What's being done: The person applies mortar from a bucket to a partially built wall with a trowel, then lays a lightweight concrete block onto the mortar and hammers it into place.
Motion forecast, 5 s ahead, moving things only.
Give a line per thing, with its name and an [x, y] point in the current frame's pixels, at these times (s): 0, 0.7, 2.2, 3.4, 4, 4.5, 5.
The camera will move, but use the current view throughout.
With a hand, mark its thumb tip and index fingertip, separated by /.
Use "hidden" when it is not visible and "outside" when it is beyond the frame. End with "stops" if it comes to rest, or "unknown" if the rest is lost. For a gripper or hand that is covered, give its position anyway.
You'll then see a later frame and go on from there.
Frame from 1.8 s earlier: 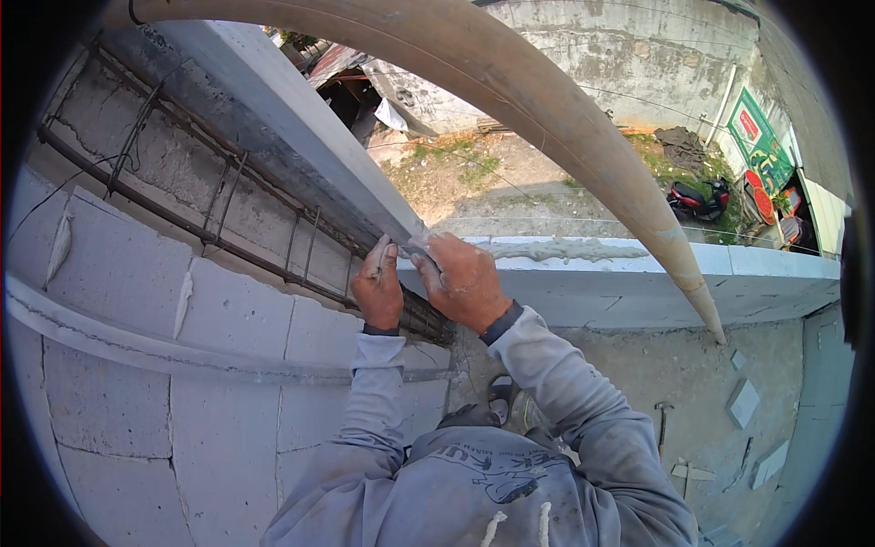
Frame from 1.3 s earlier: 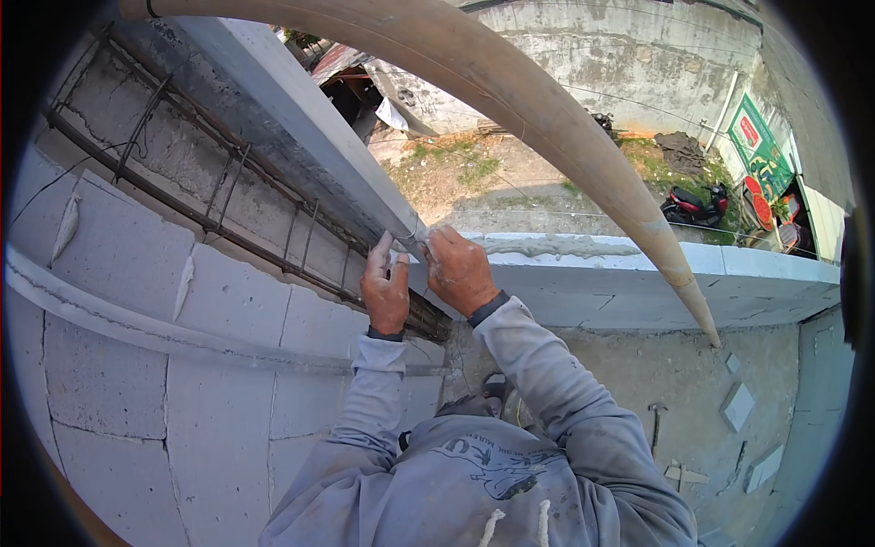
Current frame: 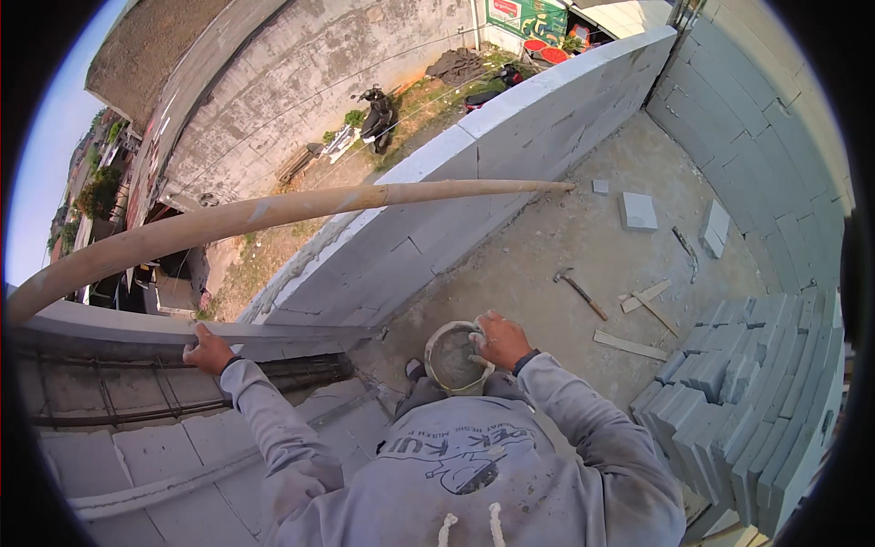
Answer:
large light-gray concrete block: [807, 417] [807, 417] hidden hidden hidden [769, 467] [687, 368]
left hand: [196, 323]/[190, 344] [401, 342]/[404, 339] [791, 432]/[793, 415] unknown
right hand: [475, 338]/[482, 330] [598, 433]/[601, 436] unknown

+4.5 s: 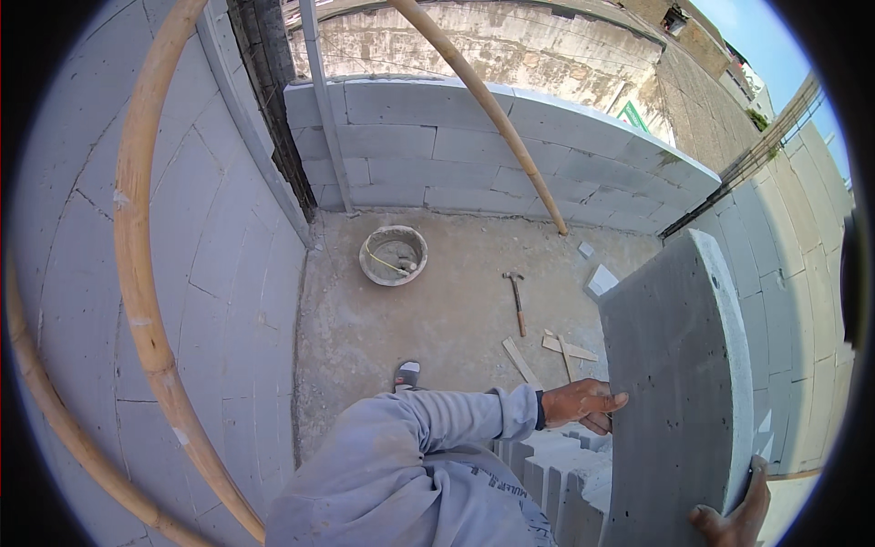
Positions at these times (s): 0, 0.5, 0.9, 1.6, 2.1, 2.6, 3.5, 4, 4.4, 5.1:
large light-gray concrete block: [677, 397] [582, 218] [603, 67] [458, 18] [381, 40] [368, 58] stops
left hand: [622, 394]/[636, 403] [532, 194]/[537, 210] [512, 76]/[524, 86] [386, 98]/[378, 104] [393, 74]/[382, 75] [389, 76]/[374, 80] [381, 82]/[368, 87] stops
right hand: [700, 508]/[752, 461] [613, 238]/[652, 220] [618, 49]/[638, 39] outside outside/[388, 11] [376, 29]/[374, 19] [366, 41]/[365, 27] [363, 42]/[362, 28] [363, 41]/[362, 29] [366, 29]/[360, 32]

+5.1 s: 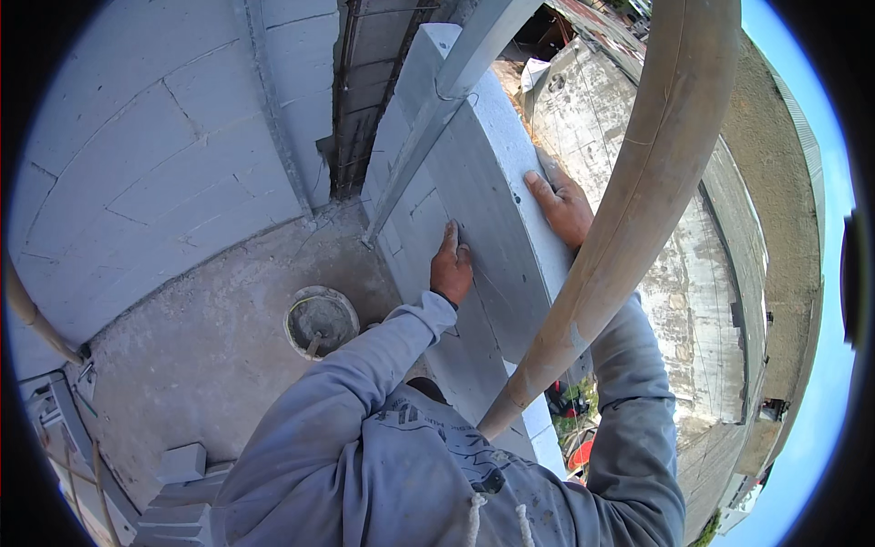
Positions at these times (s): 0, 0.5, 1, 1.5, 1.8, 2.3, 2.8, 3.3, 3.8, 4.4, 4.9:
claw hammer: hidden hidden hidden hidden hidden hidden hidden hidden [358, 460] [358, 460] [362, 439]
left hand: [464, 247]/[451, 224] [460, 244]/[448, 223] [462, 240]/[450, 215] [465, 246]/[451, 220] [466, 248]/[452, 224] [467, 253]/[452, 231] [435, 313]/[423, 293] [318, 335]/[311, 330] [279, 267]/[273, 270] [306, 366]/[305, 361] [206, 296]/[204, 291]
right hand: [533, 176]/[539, 158] [529, 177]/[539, 156] [529, 164]/[538, 148] [528, 168]/[538, 143] [519, 171]/[536, 159] [523, 167]/[536, 141] [516, 169]/[528, 162] [666, 395]/[662, 372] [310, 481]/[304, 481] [284, 482]/[280, 483] [326, 450]/[328, 455]

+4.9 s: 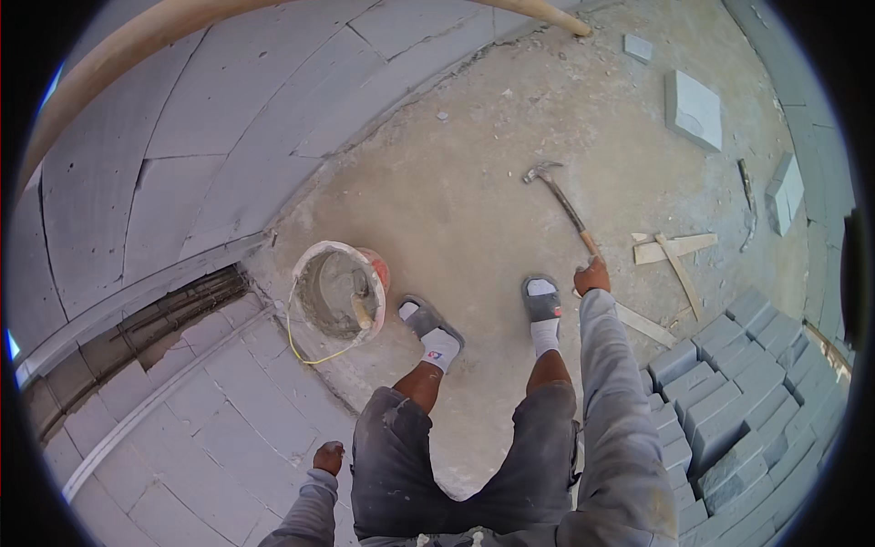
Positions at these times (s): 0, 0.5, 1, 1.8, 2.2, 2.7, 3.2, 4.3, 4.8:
claw hammer: [563, 205] [573, 229] [803, 204] hidden hidden hidden hidden hidden hidden
left hand: [345, 439]/[345, 438] [395, 422]/[393, 417] [175, 406]/[187, 400] [52, 340]/[74, 353] [60, 333]/[78, 336] [58, 331]/[76, 336] [38, 345]/[49, 352] [46, 338]/[57, 347] [212, 342]/[230, 345]
right hand: [590, 271]/[602, 265] [593, 255]/[593, 255] [756, 406]/[783, 366] unknown

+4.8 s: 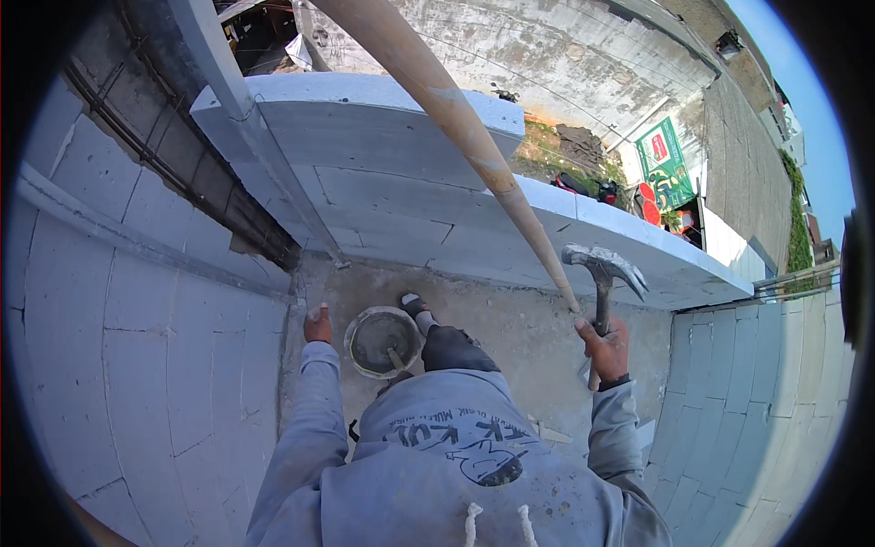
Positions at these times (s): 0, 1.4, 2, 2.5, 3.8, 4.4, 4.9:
claw hammer: [603, 304] [443, 357] stops
masonry trowel: [394, 357] [391, 343] [405, 328] [399, 330] [588, 199] [619, 208] [656, 233]
left hand: [325, 303]/[318, 310] [383, 378]/[374, 370] [396, 365]/[373, 357] [365, 364]/[344, 367] [447, 381]/[441, 382] [433, 389]/[424, 387] [443, 337]/[435, 334]
right hand: [580, 325]/[585, 331] [400, 355]/[407, 347] [421, 341]/[424, 333] [440, 345]/[440, 333] [602, 231]/[602, 219] [633, 243]/[630, 232] [668, 268]/[668, 256]

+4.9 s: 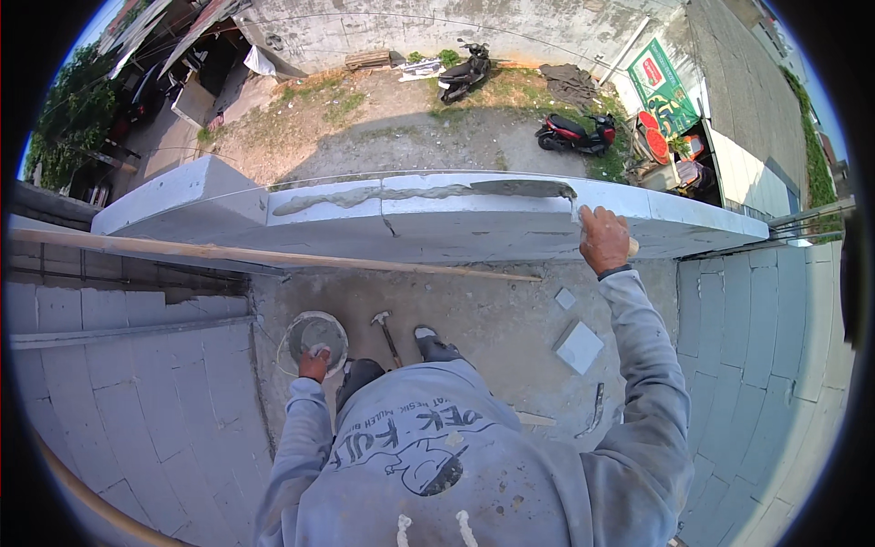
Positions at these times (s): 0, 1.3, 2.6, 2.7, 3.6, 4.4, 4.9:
masonry trowel: [530, 189] [584, 222] [525, 304] [517, 312] [320, 331] [312, 355] [274, 365]
left hand: [328, 349]/[326, 346] [321, 368]/[318, 365] [352, 377]/[349, 375] [352, 380]/[349, 377] [401, 493]/[405, 492] [330, 456]/[333, 454] [301, 420]/[309, 419]
right hand: [590, 231]/[584, 213] [576, 268]/[590, 256] [526, 353]/[531, 354] [524, 356]/[532, 359] [327, 328]/[327, 323] [337, 358]/[342, 345] [310, 368]/[317, 352]

